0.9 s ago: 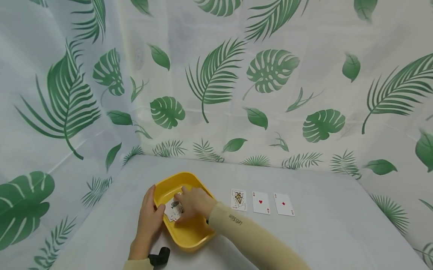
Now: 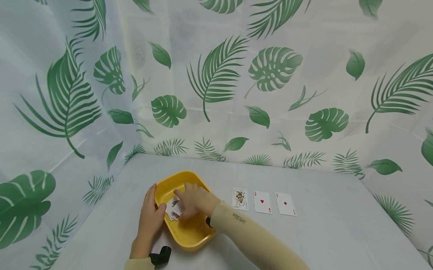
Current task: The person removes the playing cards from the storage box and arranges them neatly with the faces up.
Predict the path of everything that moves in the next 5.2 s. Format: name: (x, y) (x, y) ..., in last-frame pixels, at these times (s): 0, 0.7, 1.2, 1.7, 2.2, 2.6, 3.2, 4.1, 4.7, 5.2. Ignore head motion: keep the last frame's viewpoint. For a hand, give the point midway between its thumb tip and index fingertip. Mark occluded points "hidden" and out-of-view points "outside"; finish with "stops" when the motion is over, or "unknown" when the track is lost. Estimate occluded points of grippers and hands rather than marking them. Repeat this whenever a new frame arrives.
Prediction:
black-and-white joker card: (177, 204) (196, 182) (221, 183) (238, 189) (261, 191) (277, 193) (303, 202) (309, 207) stops
right hand: (185, 205) (199, 184) (223, 192) (240, 197) (264, 200) (281, 201) (306, 205) (313, 208) (311, 207) (296, 193)

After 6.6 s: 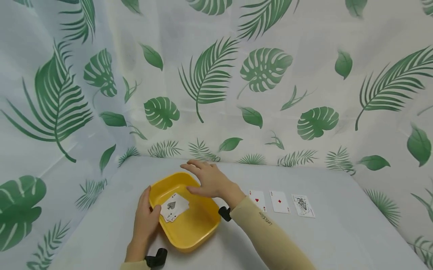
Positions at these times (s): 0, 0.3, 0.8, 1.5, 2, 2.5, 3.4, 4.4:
ace of spades card: (173, 206) (173, 206) (173, 206) (165, 209) (164, 209) (167, 206) (177, 192) (233, 199)
right hand: (192, 176) (179, 181) (171, 195) (171, 206) (174, 207) (178, 206) (183, 191) (235, 202)

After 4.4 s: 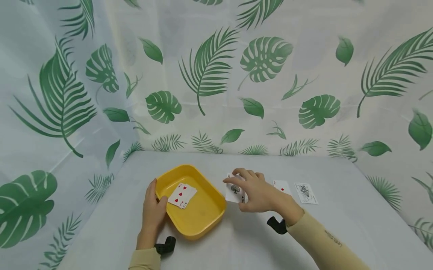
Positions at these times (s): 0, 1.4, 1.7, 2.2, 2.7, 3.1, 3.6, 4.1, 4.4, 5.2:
ace of spades card: (236, 189) (237, 222) (239, 219) stops
right hand: (238, 192) (246, 223) (248, 219) (240, 193) (217, 175) (196, 170) (181, 178) (183, 195) (183, 196) (181, 188)

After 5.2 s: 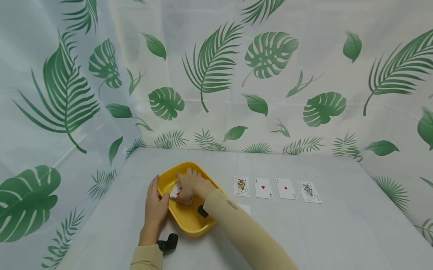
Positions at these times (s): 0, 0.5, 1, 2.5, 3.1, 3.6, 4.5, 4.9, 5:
three of hearts card: (177, 192) (184, 184) (220, 181) (265, 218) stops
right hand: (184, 186) (188, 182) (222, 185) (268, 219) (270, 224) (269, 219) (230, 174) (209, 172) (202, 172)

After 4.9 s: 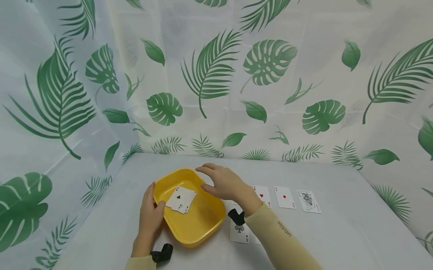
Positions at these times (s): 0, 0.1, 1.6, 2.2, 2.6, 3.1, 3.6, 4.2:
ace of clubs card: (180, 198) (180, 198) (172, 202) (171, 202) (174, 201) (175, 199) (176, 199) (185, 188)
right hand: (206, 179) (199, 179) (178, 200) (180, 201) (181, 199) (181, 196) (183, 196) (189, 189)

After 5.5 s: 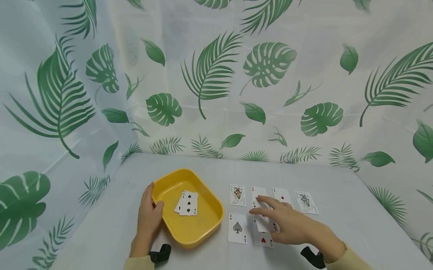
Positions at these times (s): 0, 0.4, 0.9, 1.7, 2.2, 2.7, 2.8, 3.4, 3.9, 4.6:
ace of clubs card: (266, 220) (282, 228) (290, 234) stops
right hand: (268, 222) (284, 230) (292, 236) (291, 240) (285, 226) (250, 199) (240, 193) (190, 185) (176, 192) (181, 206)

